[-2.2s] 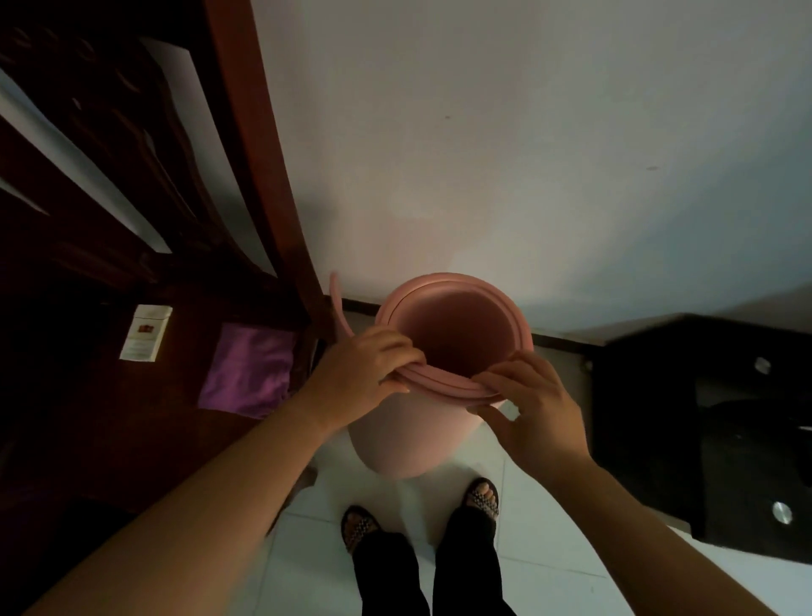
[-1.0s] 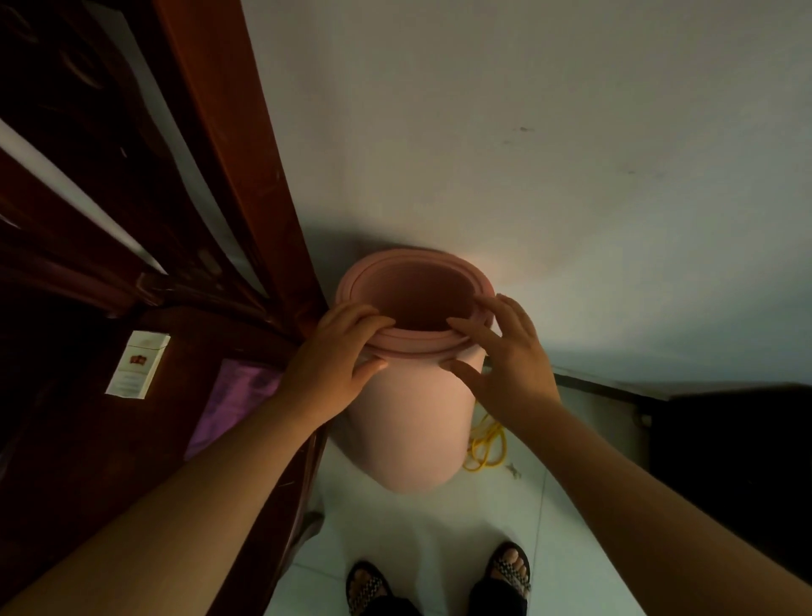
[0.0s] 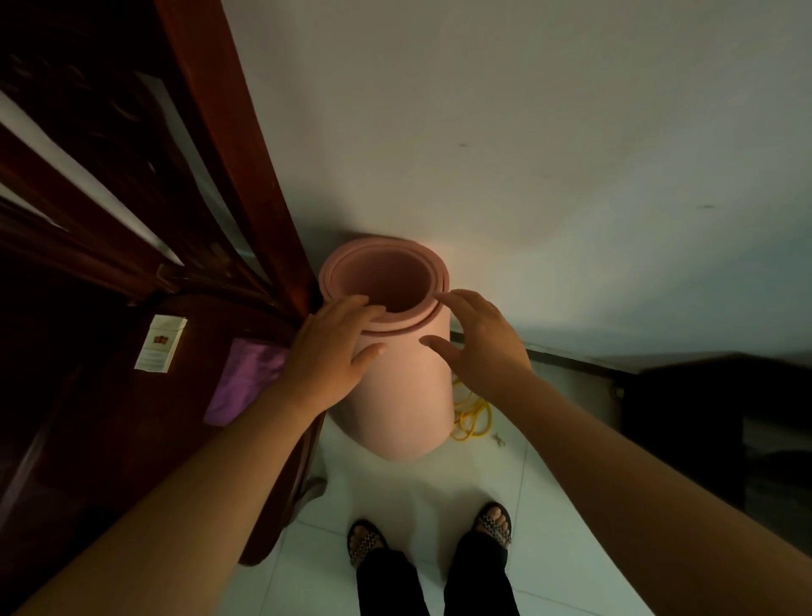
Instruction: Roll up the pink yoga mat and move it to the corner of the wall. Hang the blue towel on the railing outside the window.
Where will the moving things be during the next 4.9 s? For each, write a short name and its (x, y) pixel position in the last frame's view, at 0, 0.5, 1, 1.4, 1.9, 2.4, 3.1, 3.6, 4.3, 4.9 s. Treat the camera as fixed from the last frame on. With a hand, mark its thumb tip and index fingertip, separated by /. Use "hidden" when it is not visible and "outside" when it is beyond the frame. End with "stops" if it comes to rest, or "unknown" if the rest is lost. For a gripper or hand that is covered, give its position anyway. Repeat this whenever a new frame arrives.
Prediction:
rolled pink yoga mat: (396, 353) (403, 410) (403, 410) (403, 410) (403, 410) hidden hidden hidden hidden hidden
left hand: (382, 343)/(381, 306) (468, 447)/(463, 358) unknown
right hand: (423, 334)/(435, 288) (527, 524)/(541, 417) unknown

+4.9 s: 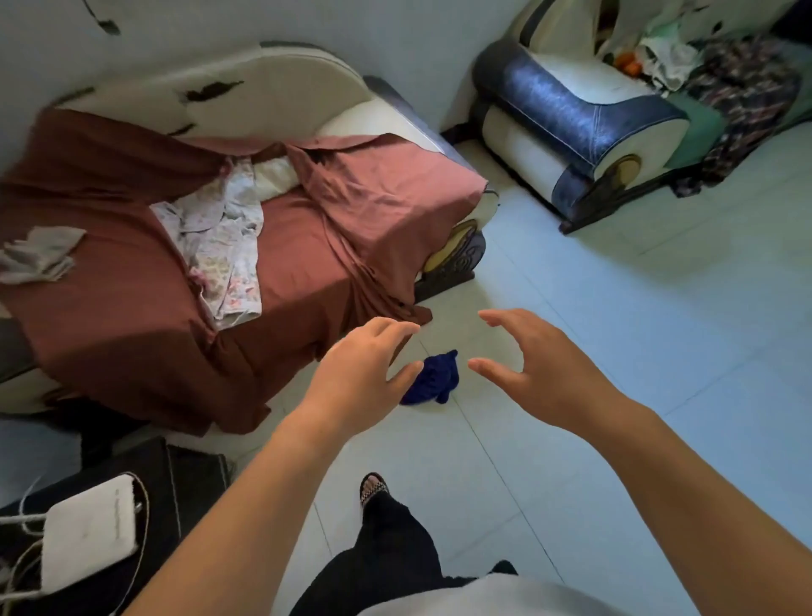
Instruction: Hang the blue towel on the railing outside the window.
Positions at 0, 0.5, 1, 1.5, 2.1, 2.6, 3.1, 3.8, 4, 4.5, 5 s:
blue towel: (431, 380) (431, 380) (431, 380) (431, 380) (431, 380) (427, 380) (466, 319) (599, 235) (618, 223) (585, 172) (579, 82)
left hand: (422, 359)/(420, 320) (428, 250)/(431, 230) (440, 275)/(441, 266) (438, 332)/(440, 324) (420, 369)/(419, 363) (417, 359)/(416, 351) (443, 301)/(442, 290) (566, 204)/(565, 184) (573, 197)/(572, 177) (560, 138)/(560, 125) (548, 61)/(554, 51)
right hand: (465, 358)/(474, 304) (466, 255)/(474, 228) (462, 281)/(464, 267) (446, 334)/(449, 323) (432, 374)/(434, 356) (435, 371)/(431, 365) (475, 314)/(471, 299) (603, 213)/(615, 191) (620, 200)/(632, 182) (597, 149)/(605, 126) (591, 70)/(596, 47)

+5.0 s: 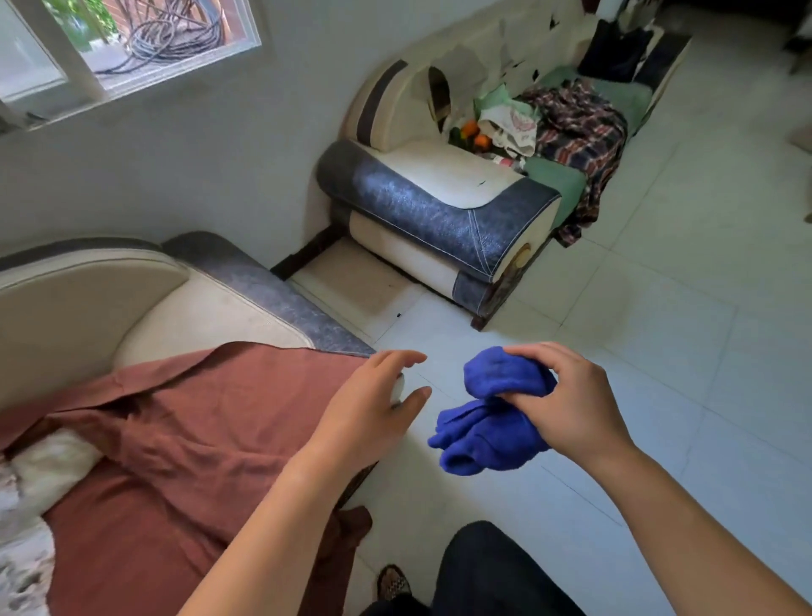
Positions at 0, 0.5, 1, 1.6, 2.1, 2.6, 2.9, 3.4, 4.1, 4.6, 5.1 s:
blue towel: (495, 417) (509, 72) outside outside outside outside outside outside outside outside outside
left hand: (429, 387)/(430, 352) (455, 199)/(452, 183) (431, 115)/(425, 103) (280, 21)/(274, 11) outside outside outside outside outside outside outside
right hand: (507, 388)/(502, 357) (496, 200)/(492, 178) (456, 108)/(456, 90) (301, 25)/(296, 7) outside outside outside outside outside outside outside

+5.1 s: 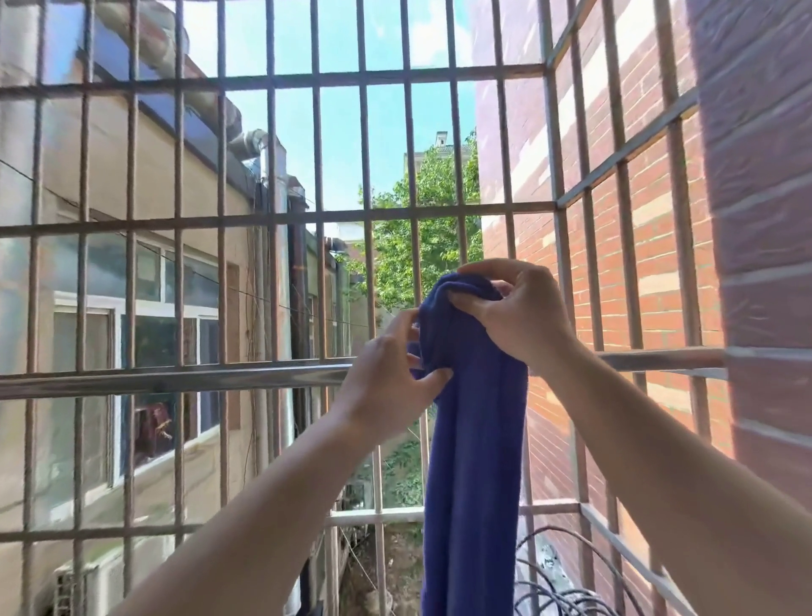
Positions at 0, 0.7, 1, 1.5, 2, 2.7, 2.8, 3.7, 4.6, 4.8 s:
blue towel: (475, 445) (468, 398) (451, 383) (429, 389) (423, 423) (425, 418) (427, 408) (412, 425) (425, 429) (441, 431)
left hand: (450, 367)/(436, 315) (424, 329)/(435, 285) (439, 339)/(421, 303) (398, 315)/(398, 315) (393, 337)/(393, 337) (407, 370)/(407, 343) (405, 355)/(405, 347) (413, 372)/(412, 355) (405, 362)/(409, 357) (405, 358)/(412, 352)
right hand: (449, 289)/(452, 271) (449, 271)/(456, 260) (439, 263)/(443, 254) (439, 276)/(447, 268) (438, 338)/(440, 336) (432, 332)/(425, 329) (428, 319)/(422, 316) (448, 366)/(446, 345) (481, 350)/(480, 349) (502, 349)/(502, 346)

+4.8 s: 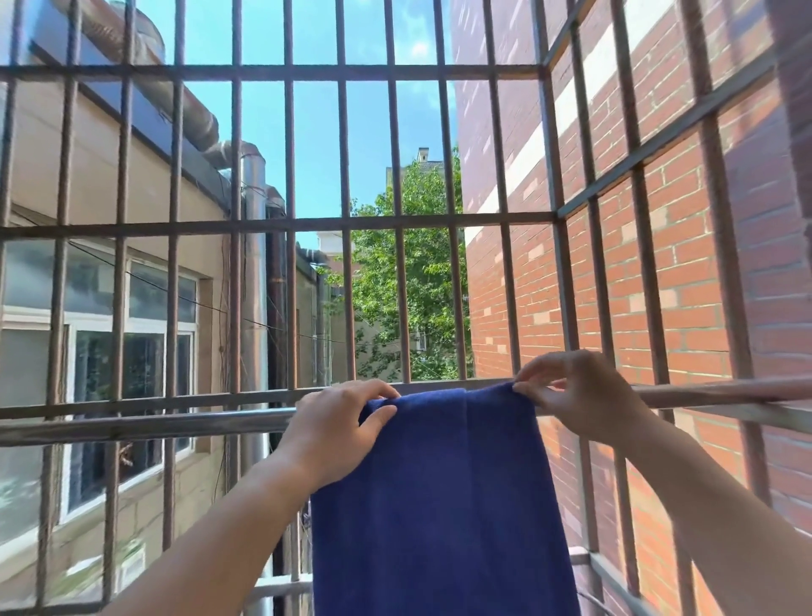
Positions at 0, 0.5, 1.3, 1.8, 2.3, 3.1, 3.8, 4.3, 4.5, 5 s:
blue towel: (439, 503) (429, 508) (430, 521) (416, 482) (426, 509) (433, 510) (427, 528) (429, 519) (448, 506) (449, 511)
left hand: (390, 402)/(399, 394) (412, 412)/(414, 389) (340, 430)/(344, 405) (346, 378)/(355, 374) (351, 385)/(351, 391) (325, 390)/(334, 388) (407, 412)/(399, 394) (407, 415)/(400, 395) (407, 403)/(403, 396) (410, 401)/(395, 406)
right hand: (514, 389)/(513, 385) (476, 415)/(468, 393) (472, 408)/(462, 395) (476, 356)/(470, 356) (443, 415)/(445, 400) (462, 382)/(456, 382) (475, 439)/(479, 396) (509, 400)/(500, 390) (510, 371)/(505, 366) (465, 420)/(469, 398)

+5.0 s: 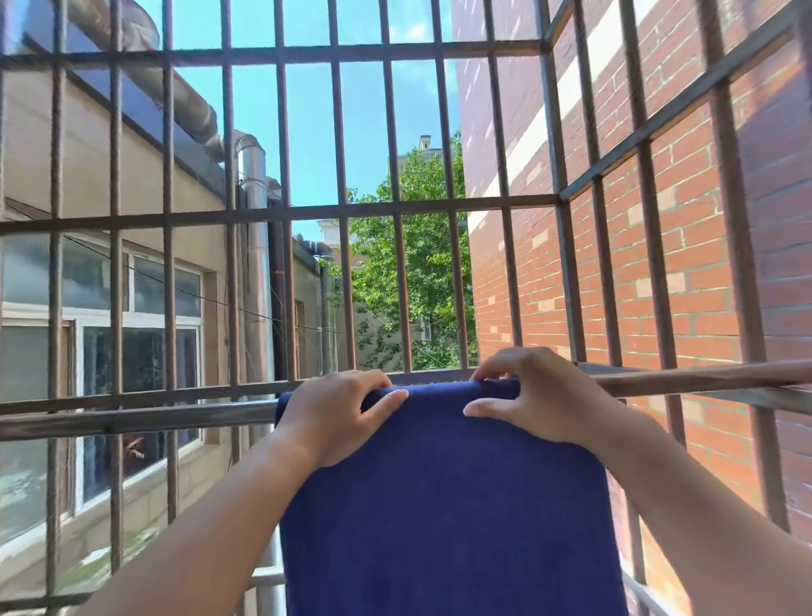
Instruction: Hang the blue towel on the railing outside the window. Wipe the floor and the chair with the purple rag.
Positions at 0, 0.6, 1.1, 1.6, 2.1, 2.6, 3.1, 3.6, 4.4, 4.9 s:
blue towel: (449, 500) (442, 510) (440, 514) (446, 528) (443, 560) (433, 587) (433, 587) (433, 587) hidden hidden
left hand: (406, 390)/(392, 395) (356, 409)/(361, 397) (350, 375)/(357, 377) (358, 399)/(358, 390) (386, 433)/(383, 395) outside unknown
right hand: (463, 408)/(468, 386) (468, 389)/(463, 384) (453, 376)/(460, 370) (466, 406)/(464, 377) (463, 425)/(464, 391) outside unknown

